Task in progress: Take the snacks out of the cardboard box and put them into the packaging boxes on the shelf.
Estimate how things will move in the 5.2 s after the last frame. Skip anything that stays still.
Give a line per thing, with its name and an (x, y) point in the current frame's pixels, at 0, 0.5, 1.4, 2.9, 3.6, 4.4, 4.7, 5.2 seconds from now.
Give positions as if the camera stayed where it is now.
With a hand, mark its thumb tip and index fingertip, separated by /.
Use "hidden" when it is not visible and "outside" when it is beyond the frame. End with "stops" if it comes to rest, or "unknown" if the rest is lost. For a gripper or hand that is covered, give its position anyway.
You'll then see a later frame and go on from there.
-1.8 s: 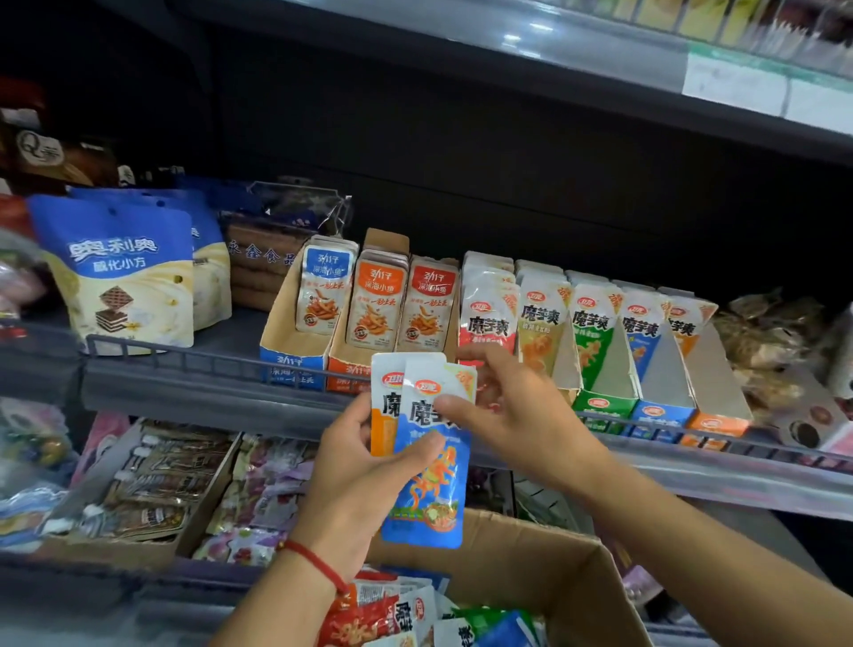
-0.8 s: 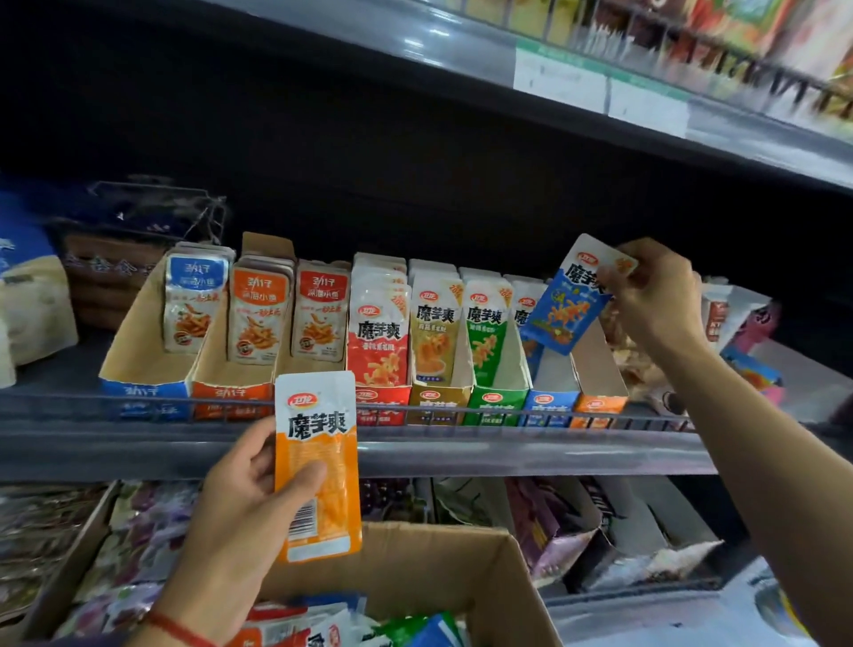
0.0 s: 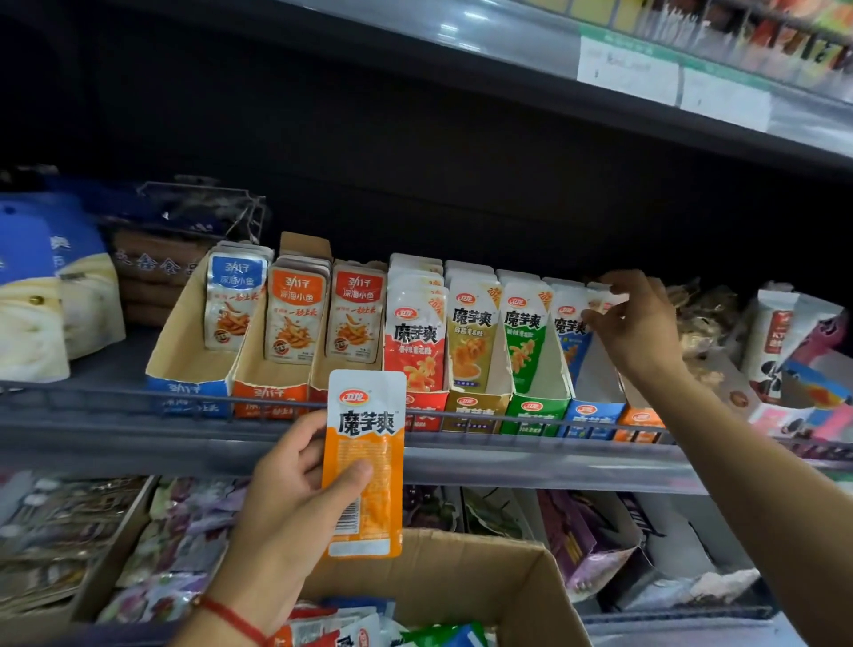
orange konjac snack packet: (364, 463) (419, 537) (644, 431) (617, 332) stops
blue konjac snack packet: hidden hidden hidden outside outside (451, 572) (424, 573) (489, 559)
green konjac snack packet: hidden hidden hidden hidden hidden (403, 625) (346, 614) (381, 590)
left hand: (373, 470)/(357, 418) (431, 545)/(425, 487) (670, 375)/(691, 368) (399, 582)/(433, 572) outside/(344, 638) (433, 588)/(425, 563) (405, 580)/(400, 558) (409, 559)/(395, 563)
right hand: (590, 310)/(602, 285) (458, 492)/(443, 421) (689, 436)/(700, 424) (527, 522)/(522, 526) outside/(411, 628) (441, 530)/(446, 517) (477, 558)/(460, 500) (530, 555)/(520, 548)

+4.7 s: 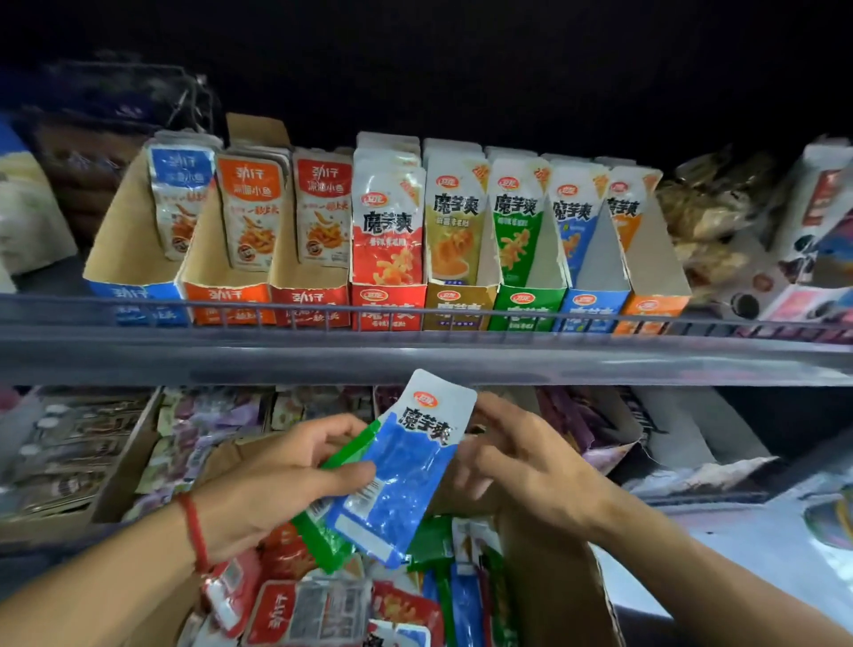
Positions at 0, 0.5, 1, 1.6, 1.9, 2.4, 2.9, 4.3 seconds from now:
blue konjac snack packet: (404, 467) (468, 450) (629, 196) (580, 224) stops
green konjac snack packet: (329, 507) (364, 484) (383, 398) (381, 386) (387, 387) (486, 379) (531, 193) (514, 220)
left hand: (384, 474)/(382, 455) (386, 454)/(375, 459) (366, 385)/(372, 373) (367, 359)/(373, 360) (373, 379)/(378, 372) (471, 344)/(489, 348) (515, 126)/(530, 115) (511, 591)/(480, 544)
right hand: (458, 451)/(442, 398) (511, 445)/(501, 439) (668, 174)/(673, 177) (594, 196)/(614, 160) (450, 337)/(446, 333) (522, 340)/(518, 307) (636, 292)/(631, 286) (539, 380)/(528, 383)

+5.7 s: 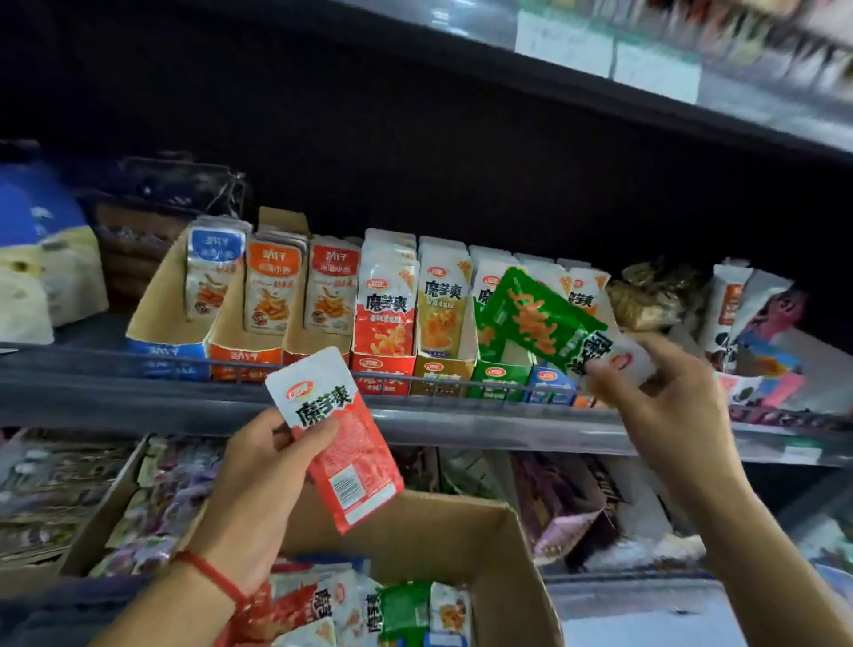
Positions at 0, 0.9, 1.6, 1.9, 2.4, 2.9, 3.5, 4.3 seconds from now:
green konjac snack packet: (566, 331) (499, 315) (481, 311) stops
red konjac snack packet: (335, 439) (325, 421) (321, 417) (366, 371) (389, 300) (384, 309) stops
left hand: (337, 423)/(339, 414) (323, 406)/(314, 385) (326, 400)/(316, 378) (365, 436)/(357, 379) (272, 403)/(270, 362) (279, 492)/(298, 472) (279, 527)/(298, 506) (271, 512)/(290, 484)
right hand: (588, 363)/(595, 364) (503, 292)/(497, 257) (444, 285)/(449, 275) (344, 370)/(356, 380) (411, 281)/(413, 260) (318, 545)/(310, 531) outside (326, 622)/(338, 640)

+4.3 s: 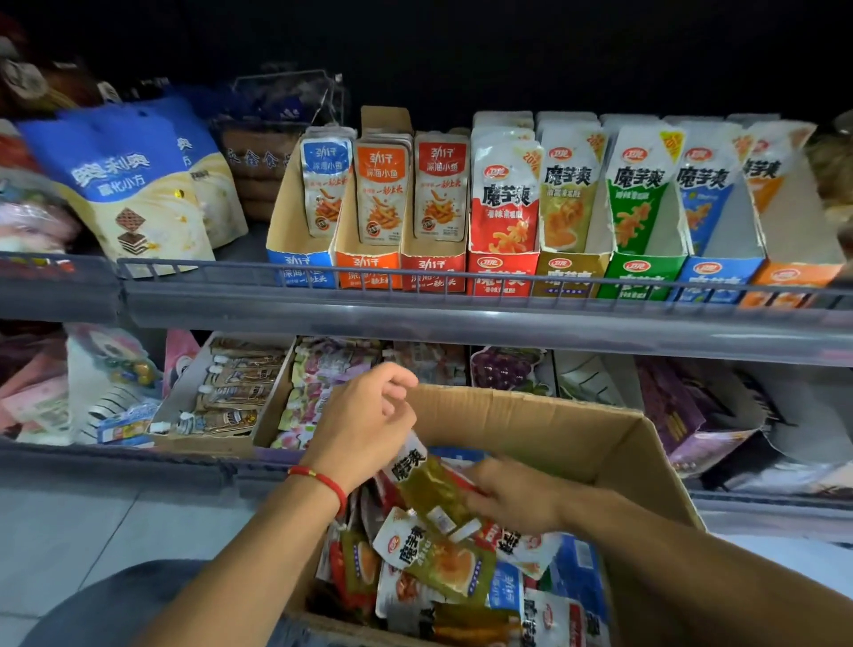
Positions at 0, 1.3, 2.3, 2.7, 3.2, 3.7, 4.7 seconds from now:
red and white fish snack packet: hidden (457, 276) (437, 189) stops
yellow konjac snack packet: (429, 487) (341, 281) (289, 252) (316, 240) (553, 185) (572, 196) (565, 198)
red konjac snack packet: (500, 531) (380, 368) (330, 321) (341, 328) (418, 292) (415, 320) (544, 144)
left hand: (403, 404)/(417, 381) (365, 318)/(339, 295) (310, 275)/(287, 261) (335, 269)/(303, 248) (431, 339)/(412, 274) (401, 296)/(397, 281) (403, 295)/(398, 284)
right hand: (458, 499)/(469, 515) (493, 245)/(475, 221) (455, 136)/(458, 142) (363, 141)/(383, 147) (586, 129)/(597, 118) (573, 156)/(573, 141) (591, 131)/(599, 135)

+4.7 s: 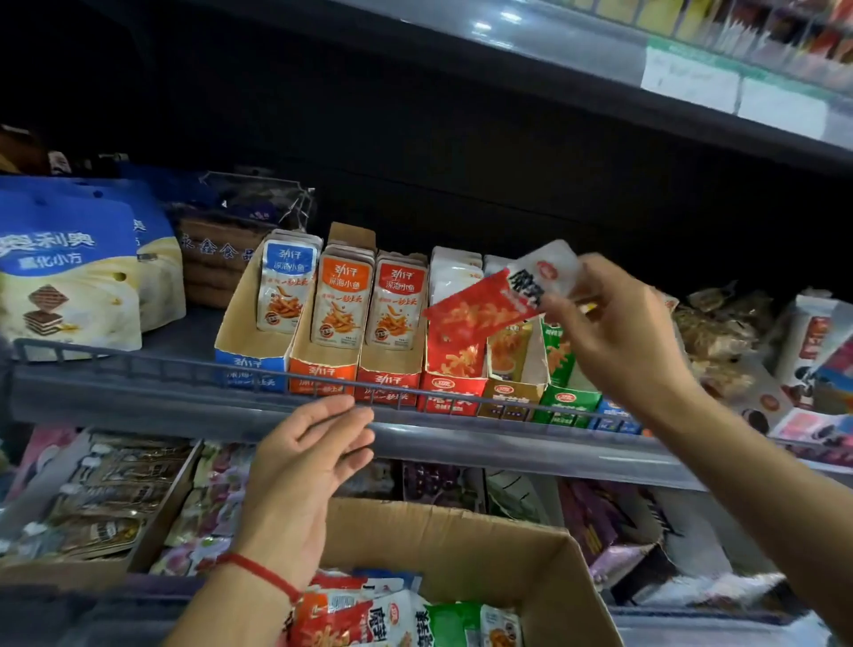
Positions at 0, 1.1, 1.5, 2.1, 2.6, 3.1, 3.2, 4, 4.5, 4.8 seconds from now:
red konjac snack packet: (504, 297) (462, 321) stops
yellow konjac snack packet: hidden outside outside (479, 538) (564, 457) (544, 292) (518, 318) stops
blue and white fish snack packet: hidden hidden outside (437, 642) (407, 501) (394, 450) (394, 449) (374, 404) (299, 237) (282, 238)
blue konjac snack packet: hidden hidden hidden (421, 571) (410, 486) (377, 431) (372, 428) (320, 412) (156, 371) (117, 369)
left hand: (370, 419)/(360, 400) (350, 554)/(366, 540) (360, 559)/(377, 543) (458, 592)/(438, 567) (417, 484)/(421, 473) (388, 429)/(383, 415) (384, 425)/(380, 411) (343, 400)/(337, 391) (181, 385)/(161, 364) (146, 382)/(116, 360)
right hand: (542, 295)/(548, 299) outside/(358, 632) outside/(365, 643) (461, 547)/(454, 532) (566, 428)/(561, 424) (563, 271)/(565, 272) (544, 290)/(548, 294) (417, 412)/(421, 403) (313, 199)/(311, 190) (279, 192)/(276, 175)

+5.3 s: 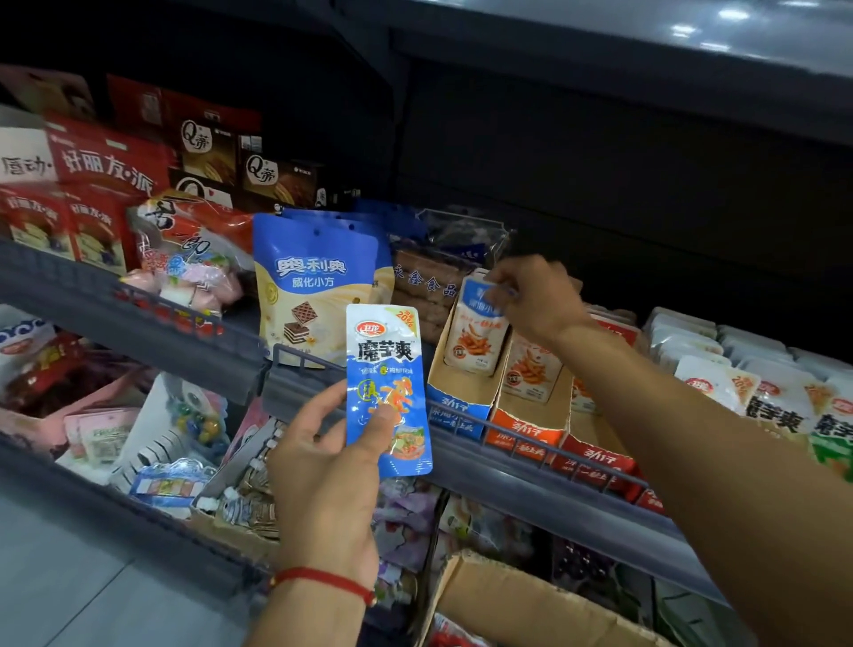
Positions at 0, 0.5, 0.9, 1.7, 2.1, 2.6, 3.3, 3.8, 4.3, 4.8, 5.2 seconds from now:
blue konjac snack packet: (388, 390) (410, 398) (586, 477) outside outside outside outside stops
left hand: (391, 408)/(364, 382) (415, 416)/(392, 385) (580, 511)/(562, 456) outside outside outside outside outside outside/(527, 618) outside/(570, 586) (668, 632)/(630, 591)
right hand: (487, 290)/(485, 283) (496, 291)/(504, 270) (638, 452)/(649, 411) outside outside outside outside outside outside outside outside

